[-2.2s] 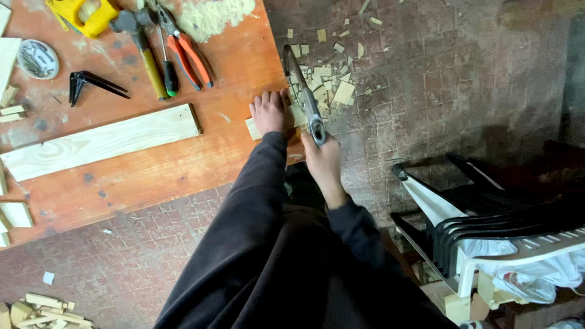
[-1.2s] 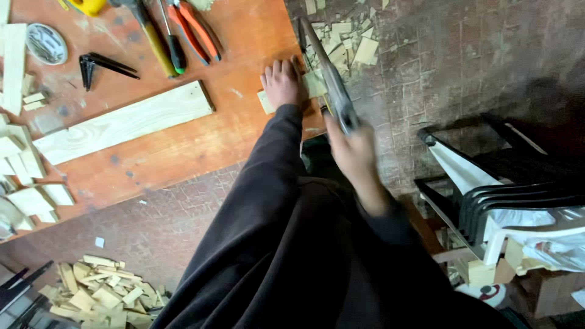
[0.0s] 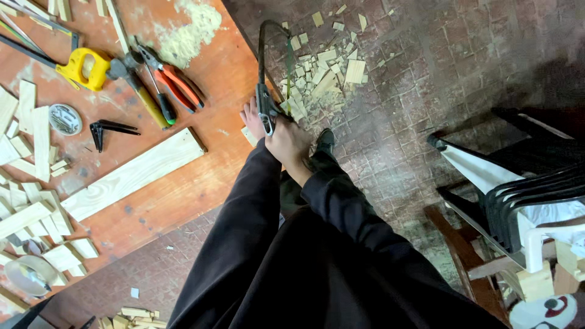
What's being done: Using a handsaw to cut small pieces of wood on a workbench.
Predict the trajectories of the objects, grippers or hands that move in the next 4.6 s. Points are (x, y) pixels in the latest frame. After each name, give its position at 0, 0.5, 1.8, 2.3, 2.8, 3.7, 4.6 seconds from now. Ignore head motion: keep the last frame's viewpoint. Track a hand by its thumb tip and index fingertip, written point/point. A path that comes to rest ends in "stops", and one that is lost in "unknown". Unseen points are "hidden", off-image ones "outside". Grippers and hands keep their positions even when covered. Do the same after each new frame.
grey-handled hacksaw: (267, 80) (279, 86) (277, 103) (282, 103) (278, 102) (270, 97) (394, 106)
left hand: (268, 103)/(263, 105) (271, 99)/(268, 108) (271, 92)/(267, 105) (273, 93)/(268, 104) (273, 95)/(269, 106) (273, 94)/(268, 107) (280, 133)/(268, 110)
right hand: (269, 120)/(279, 131) (265, 100)/(280, 113) (290, 118)/(288, 142) (304, 133)/(301, 158) (296, 122)/(296, 149) (280, 95)/(284, 123) (413, 146)/(401, 176)

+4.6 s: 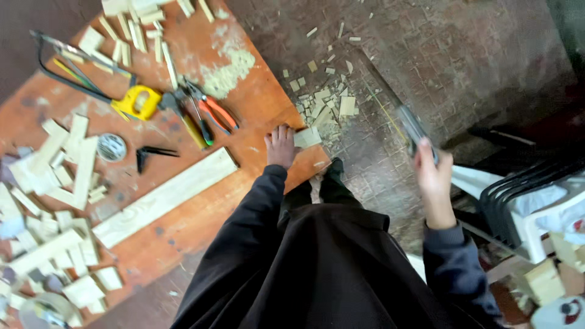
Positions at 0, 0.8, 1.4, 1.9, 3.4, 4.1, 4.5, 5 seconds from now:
grey-handled hacksaw: (399, 108) (352, 123) (323, 125) (322, 124) (308, 113) (304, 106) (319, 125) (323, 125)
left hand: (299, 150)/(289, 130) (304, 152)/(300, 139) (304, 121)/(289, 113) (300, 120)/(279, 109) (295, 116)/(271, 110) stops
right hand: (419, 135)/(413, 162) (373, 152)/(364, 174) (346, 154)/(344, 177) (345, 159)/(340, 181) (333, 140)/(331, 161) (318, 129)/(322, 151) (329, 157)/(335, 168) (331, 158)/(339, 152)

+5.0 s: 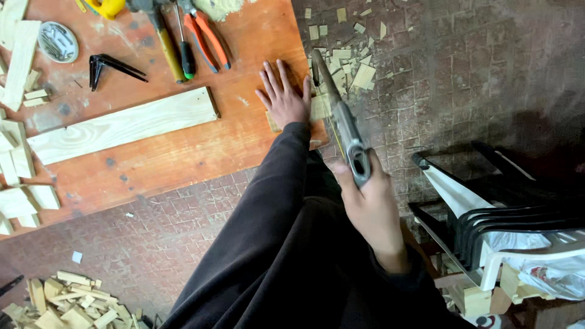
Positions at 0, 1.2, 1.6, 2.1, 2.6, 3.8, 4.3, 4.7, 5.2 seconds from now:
grey-handled hacksaw: (341, 111) (329, 85) (315, 70) (325, 66) (326, 67) (328, 83) (334, 86) (342, 99) (351, 108)
left hand: (308, 78)/(278, 62) (306, 84)/(296, 98) stops
right hand: (338, 159)/(348, 150) (321, 112)/(329, 120) (306, 101)/(326, 93) (324, 98)/(324, 102) (328, 97)/(327, 105) (326, 125)/(331, 140) (353, 120)/(334, 126) (341, 149)/(351, 139) (349, 150)/(363, 141)

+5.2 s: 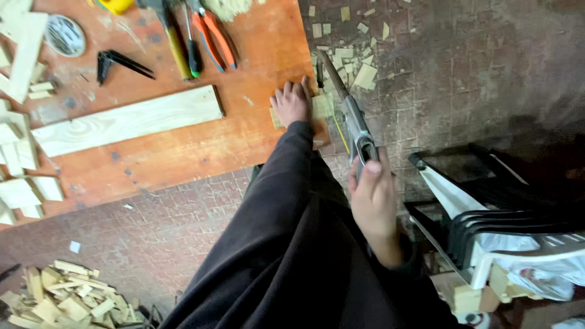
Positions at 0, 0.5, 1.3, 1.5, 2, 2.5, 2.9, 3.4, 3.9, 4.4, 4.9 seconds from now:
grey-handled hacksaw: (349, 108) (348, 98) (348, 102) (322, 62) (327, 69) (316, 60) (317, 62) (317, 70) (333, 99) (326, 120) (337, 115)
small flat wood piece: (302, 111) (299, 112) (298, 106) (294, 104) (296, 117) (290, 107) stops
left hand: (303, 76)/(297, 91) (303, 76)/(297, 91) (301, 75)/(298, 86) (298, 74)/(296, 86) (294, 81)/(291, 91) (293, 73)/(293, 88) (296, 76)/(295, 88) (293, 74)/(293, 88) (289, 77)/(290, 90) (291, 72)/(290, 85) (290, 72)/(289, 83)
right hand: (345, 149)/(359, 141) (368, 138)/(356, 137) (351, 146)/(352, 135) (332, 105)/(329, 103) (330, 86)/(321, 91) (325, 97)/(320, 100) (329, 87)/(320, 95) (332, 107)/(325, 116) (335, 142)/(340, 130) (327, 170)/(330, 169) (347, 160)/(333, 167)

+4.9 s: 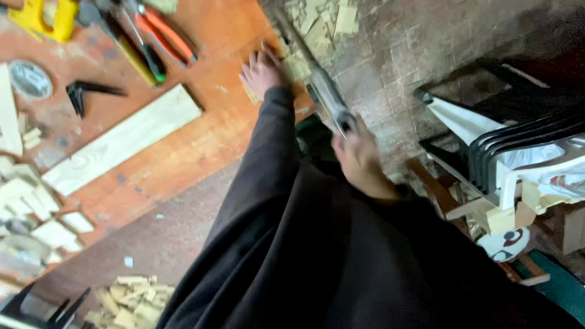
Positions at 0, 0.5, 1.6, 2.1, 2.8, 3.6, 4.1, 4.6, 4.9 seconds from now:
grey-handled hacksaw: (318, 75) (295, 48) (312, 62) (308, 69) (302, 52) (299, 43) (299, 43) (298, 42) (293, 28)
left hand: (261, 42)/(264, 54) (263, 43)/(266, 57) (269, 40)/(265, 55) (279, 37)/(259, 27) (276, 33)/(247, 15) (283, 37)/(272, 52) (277, 37)/(273, 52) (277, 38)/(273, 50) (274, 32)/(269, 48)
right hand: (341, 121)/(330, 131) (315, 89)/(318, 75) (345, 101)/(327, 115) (341, 114)/(324, 120) (341, 81)/(316, 102) (335, 66)/(313, 93) (335, 66)/(312, 92) (333, 68)/(311, 94) (328, 49)/(308, 79)

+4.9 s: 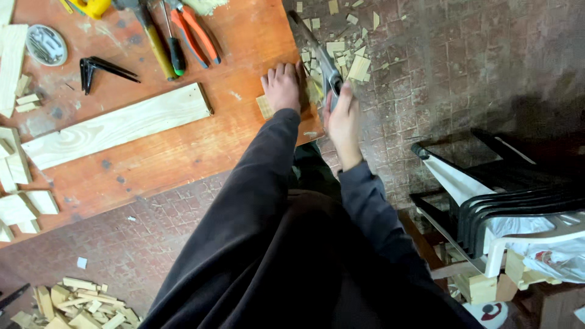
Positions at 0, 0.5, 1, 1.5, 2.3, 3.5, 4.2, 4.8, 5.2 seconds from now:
grey-handled hacksaw: (322, 58) (306, 61) (309, 58) (309, 63) (320, 77) (316, 60) (318, 54) (315, 52) (325, 45)
right hand: (351, 84)/(325, 108) (317, 78)/(306, 106) (326, 73)/(313, 105) (334, 83)/(316, 115) (317, 109)/(320, 118) (313, 102)/(316, 115) (319, 97)/(320, 111) (319, 91)/(321, 111) (316, 81)/(314, 97)

